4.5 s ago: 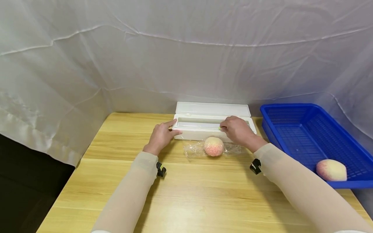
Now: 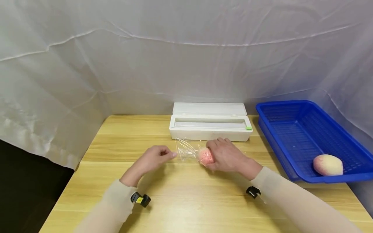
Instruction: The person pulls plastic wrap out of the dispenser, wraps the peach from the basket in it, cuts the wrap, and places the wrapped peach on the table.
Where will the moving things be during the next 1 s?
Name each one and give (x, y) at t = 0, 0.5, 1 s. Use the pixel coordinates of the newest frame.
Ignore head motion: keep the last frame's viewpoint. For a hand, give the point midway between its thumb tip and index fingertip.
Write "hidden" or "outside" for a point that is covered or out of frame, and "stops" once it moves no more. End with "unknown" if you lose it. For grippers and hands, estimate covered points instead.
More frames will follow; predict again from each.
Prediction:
pink and yellow peach: (206, 157) (204, 166) (206, 168)
clear plastic wrap sheet: (195, 153) (196, 163) (203, 167)
left hand: (175, 156) (173, 161) (182, 148)
right hand: (207, 156) (204, 163) (204, 165)

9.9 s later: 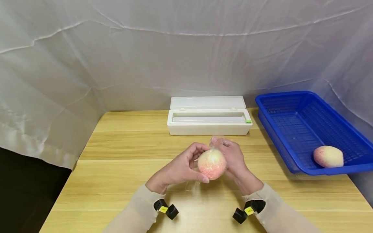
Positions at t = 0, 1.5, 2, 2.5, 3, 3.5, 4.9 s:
pink and yellow peach: (212, 164) (202, 152) (204, 152) (203, 153) (203, 151) (203, 150) (198, 145)
clear plastic wrap sheet: (212, 159) (203, 139) (204, 138) (203, 139) (202, 139) stops
left hand: (210, 165) (202, 144) (202, 140) (196, 132) (195, 133) (194, 131) (198, 137)
right hand: (212, 142) (204, 142) (204, 140) (207, 139) (206, 140) (204, 141) (204, 143)

